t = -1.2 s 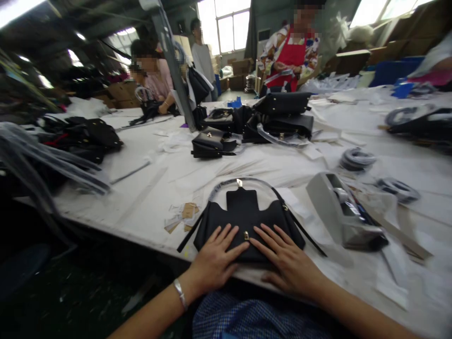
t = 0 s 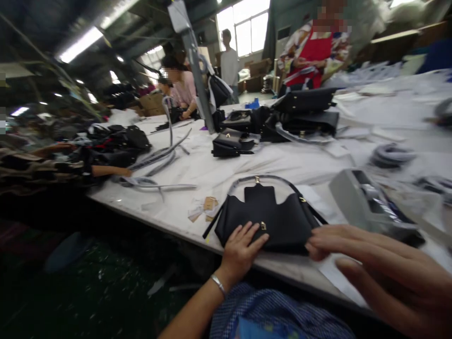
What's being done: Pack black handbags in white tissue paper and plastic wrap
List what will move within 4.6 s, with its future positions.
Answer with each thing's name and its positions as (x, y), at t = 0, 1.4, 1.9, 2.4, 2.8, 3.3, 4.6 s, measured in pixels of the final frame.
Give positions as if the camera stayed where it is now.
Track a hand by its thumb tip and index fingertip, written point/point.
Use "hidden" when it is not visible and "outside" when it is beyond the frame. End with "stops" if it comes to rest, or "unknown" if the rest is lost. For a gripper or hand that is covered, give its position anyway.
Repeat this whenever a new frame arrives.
left hand: (259, 248)/(270, 237) (256, 239)/(282, 237) unknown
right hand: (331, 254)/(314, 238) (330, 175)/(321, 172) (424, 182)/(413, 180) (412, 186)/(400, 183) (269, 164)/(263, 162) (226, 173)/(218, 174) (279, 237)/(268, 217)

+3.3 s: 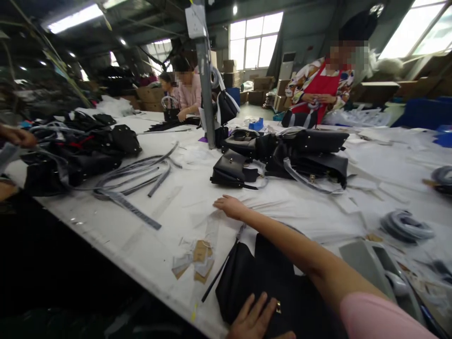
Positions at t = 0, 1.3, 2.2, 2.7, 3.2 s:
left hand: (284, 336)/(295, 332) (260, 333)/(285, 331) outside/(294, 336) (270, 308)/(277, 287) (269, 308)/(278, 287)
right hand: (223, 209)/(213, 208) outside/(274, 299) outside/(267, 305) (289, 331)/(278, 305) (288, 332)/(277, 309)

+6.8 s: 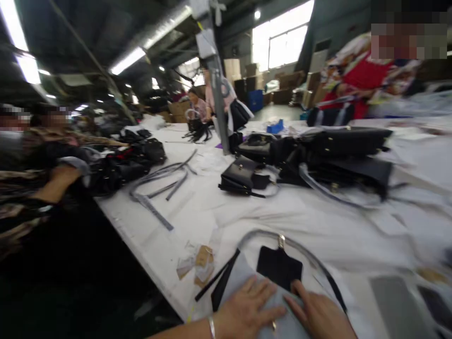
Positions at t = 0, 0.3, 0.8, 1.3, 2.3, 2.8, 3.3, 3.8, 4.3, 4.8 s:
black handbag with gold clasp: (274, 311) (276, 319) (271, 323) (271, 326) (265, 323) (271, 320) stops
white tissue paper sheet: (272, 315) (280, 332) (272, 325) (270, 329) (266, 316) stops
left hand: outside/(284, 311) outside/(286, 315) outside/(276, 310) outside outside outside outside outside unknown
right hand: (284, 291)/(286, 287) (288, 264)/(289, 262) (284, 315)/(265, 298) (281, 332)/(262, 318) (272, 337)/(272, 328) outside outside outside (376, 228)/(391, 215) outside/(450, 264)

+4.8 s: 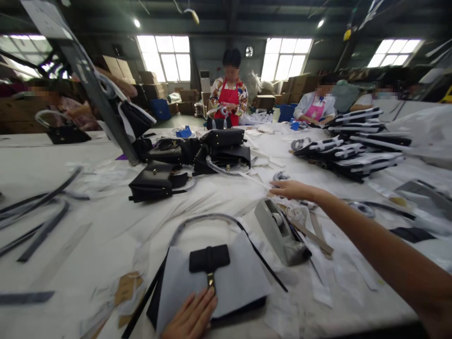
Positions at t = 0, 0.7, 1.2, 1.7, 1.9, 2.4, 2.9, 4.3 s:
flat white foam pad: hidden (203, 297) (194, 283) (197, 292) (195, 283) (205, 291) (207, 297) (206, 287)
left hand: (204, 317)/(216, 300) (206, 323)/(215, 304) (204, 323)/(216, 305) (205, 324)/(215, 305) (205, 324)/(216, 305) (205, 330)/(215, 312) (224, 322)/(217, 285) (211, 309)/(220, 286)
right hand: (269, 191)/(269, 184) (238, 307)/(220, 289) (219, 279)/(195, 255) (214, 288)/(195, 265) (207, 305)/(194, 269) (210, 319)/(198, 281) (213, 314)/(205, 279) (245, 332)/(240, 313)

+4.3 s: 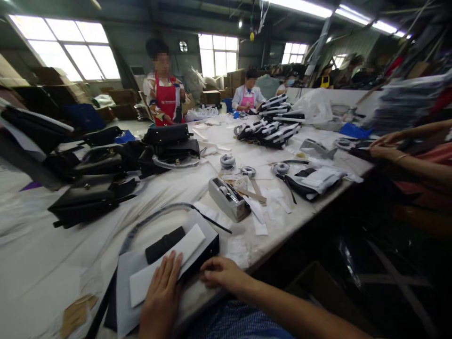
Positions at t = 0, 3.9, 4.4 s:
narrow white foam strip: hidden (261, 278) (209, 258)
right hand: (205, 277)/(202, 270) (281, 273)/(272, 265) (201, 268)/(192, 271)

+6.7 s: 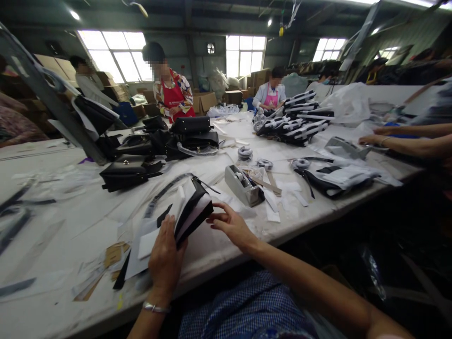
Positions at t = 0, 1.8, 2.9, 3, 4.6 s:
black handbag with gold clasp: (178, 220) (171, 217) (172, 219) (171, 218) (182, 237)
white tissue paper sheet: (166, 221) (156, 220) (155, 225) (154, 225) (180, 233)
flat white foam pad: (167, 222) (160, 222) (158, 227) (157, 226) (184, 237)
clear plastic strip: hidden (214, 236) (219, 270) (214, 273) hidden
left hand: (183, 236)/(171, 218) (178, 234)/(164, 216) (177, 236)/(163, 216) (177, 236)/(162, 216) (188, 252)/(200, 234)
right hand: (215, 222)/(213, 208) (196, 210)/(193, 206) (223, 252)/(228, 248) (220, 248)/(222, 240) (194, 203)/(199, 201)

